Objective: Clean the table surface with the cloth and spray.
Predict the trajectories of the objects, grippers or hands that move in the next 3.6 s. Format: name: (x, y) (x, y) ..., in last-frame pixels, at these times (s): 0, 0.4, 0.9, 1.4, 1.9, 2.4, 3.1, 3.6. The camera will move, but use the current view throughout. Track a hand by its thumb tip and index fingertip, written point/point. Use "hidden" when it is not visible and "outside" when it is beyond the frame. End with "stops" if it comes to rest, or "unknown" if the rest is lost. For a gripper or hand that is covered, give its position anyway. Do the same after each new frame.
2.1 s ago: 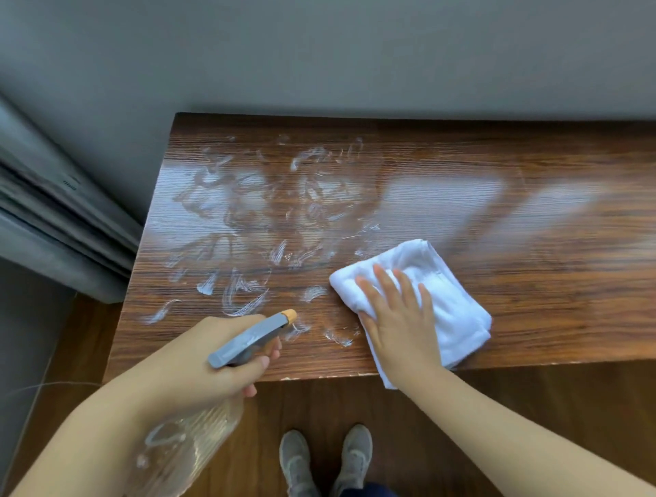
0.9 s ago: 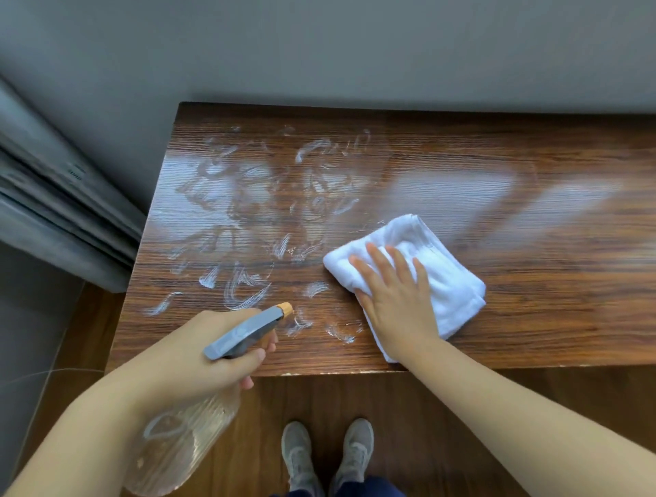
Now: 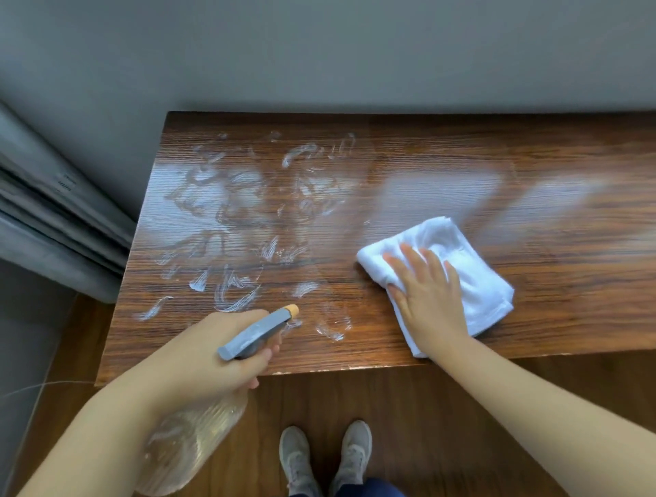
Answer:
white folded cloth: (438, 282) (382, 242) (447, 234) (400, 246) (413, 170) (403, 222) (412, 160) (411, 202)
clear spray bottle with grey trigger head: (212, 400) (182, 361) (193, 323) (202, 289) (228, 248) (219, 225) (220, 199) (221, 199)
left hand: (274, 347)/(283, 344) (244, 311)/(254, 309) unknown
right hand: (394, 283)/(392, 260) (338, 243)/(338, 224) (407, 222)/(413, 208) (360, 251)/(358, 231) (376, 165)/(375, 148) (364, 228)/(359, 210) (377, 151)/(380, 142) (375, 207)/(372, 188)

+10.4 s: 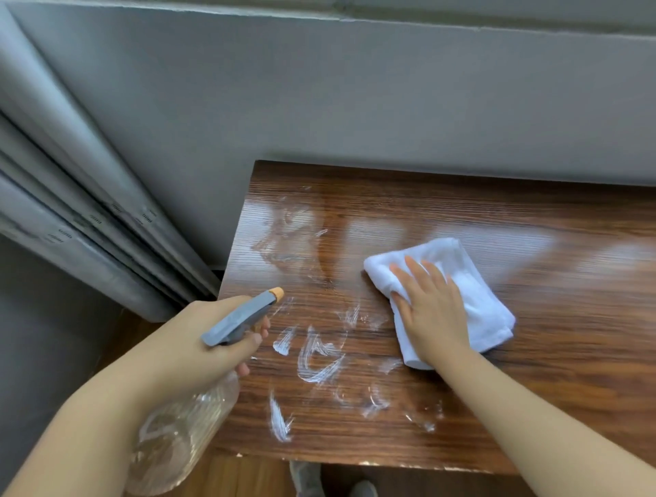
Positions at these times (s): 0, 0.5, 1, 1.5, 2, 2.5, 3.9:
white folded cloth: (442, 299) (408, 327) (437, 274) (416, 374) (402, 280) (453, 384) (401, 375)
clear spray bottle with grey trigger head: (200, 392) (203, 423) (202, 444) (198, 455) (183, 457) outside outside
left hand: (261, 335)/(273, 327) (266, 358)/(274, 351) (264, 380)/(263, 387) (271, 385)/(275, 384) (255, 387)/(264, 380) (247, 422)/(251, 424) (253, 460)/(268, 447)
right hand: (396, 293)/(394, 274) (361, 326)/(359, 305) (397, 258)/(401, 242) (364, 375)/(360, 346) (360, 271)/(361, 248) (400, 376)/(401, 340) (347, 370)/(347, 341)

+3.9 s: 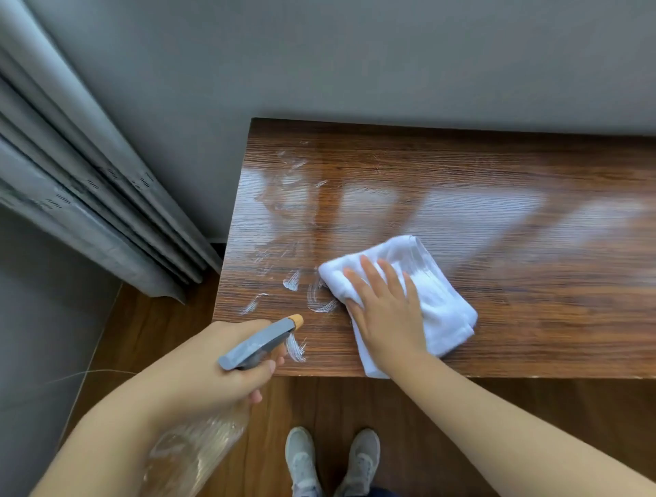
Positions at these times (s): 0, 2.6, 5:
white folded cloth: (402, 302) (460, 262) (360, 254)
clear spray bottle with grey trigger head: (213, 415) (267, 429) (67, 394)
left hand: (279, 360)/(291, 349) (323, 381)/(325, 384) (140, 353)/(153, 351)
right hand: (353, 300)/(352, 278) (421, 249)/(421, 231) (317, 244)/(323, 227)

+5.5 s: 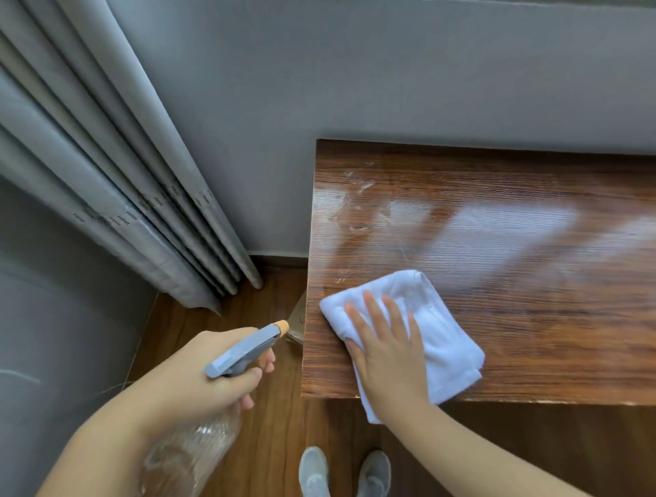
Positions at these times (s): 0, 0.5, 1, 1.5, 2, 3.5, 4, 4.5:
white folded cloth: (405, 340) (423, 270) (438, 343) (366, 293) (451, 321) (458, 334) (376, 299) (426, 340)
clear spray bottle with grey trigger head: (206, 422) (204, 429) (210, 442) (193, 443) (199, 469) (239, 462) (221, 464) (245, 465)
left hand: (258, 371)/(274, 368) (258, 379)/(274, 377) (267, 390)/(277, 393) (251, 387)/(263, 387) (257, 407)/(270, 408) (300, 417)/(308, 417) (280, 412)/(292, 411) (301, 411)/(315, 412)
right hand: (355, 338)/(353, 308) (379, 257)/(381, 241) (389, 339)/(387, 307) (320, 288)/(321, 268) (402, 312)/(402, 288) (409, 329)/(405, 305) (334, 302)/(330, 281) (383, 354)/(371, 326)

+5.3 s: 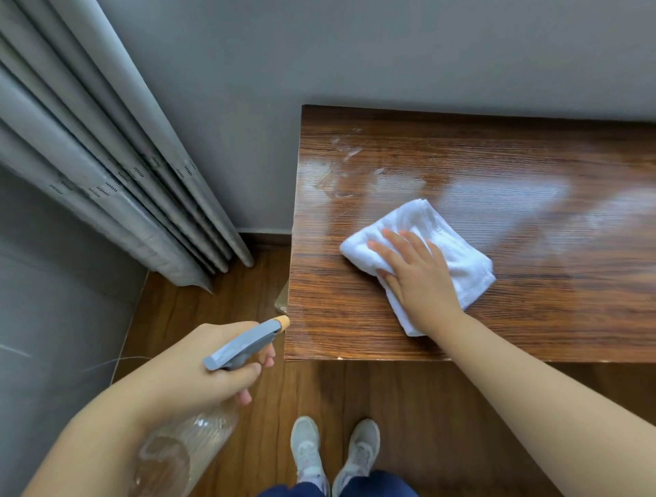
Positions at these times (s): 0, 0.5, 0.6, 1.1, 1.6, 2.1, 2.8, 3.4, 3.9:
white folded cloth: (420, 263) (378, 285) (360, 275) (438, 243) (424, 290) (366, 198) (374, 241) (405, 168) (381, 203)
clear spray bottle with grey trigger head: (201, 413) (206, 405) (204, 402) (198, 376) (225, 345) (206, 268) (198, 234) (205, 213) (229, 206)
left hand: (259, 365)/(274, 362) (263, 357)/(277, 355) (262, 354)/(275, 351) (248, 324)/(263, 317) (268, 290)/(280, 281) (253, 232)/(263, 224) (244, 204)/(251, 198) (247, 184)/(253, 179) (269, 174)/(274, 172)
right hand: (382, 269)/(375, 246) (336, 300)/(327, 276) (321, 289)/(311, 266) (395, 235)/(393, 223) (379, 297)/(370, 274) (327, 199)/(324, 182) (334, 246)/(331, 226) (368, 162)/(369, 149) (343, 211)/(337, 196)

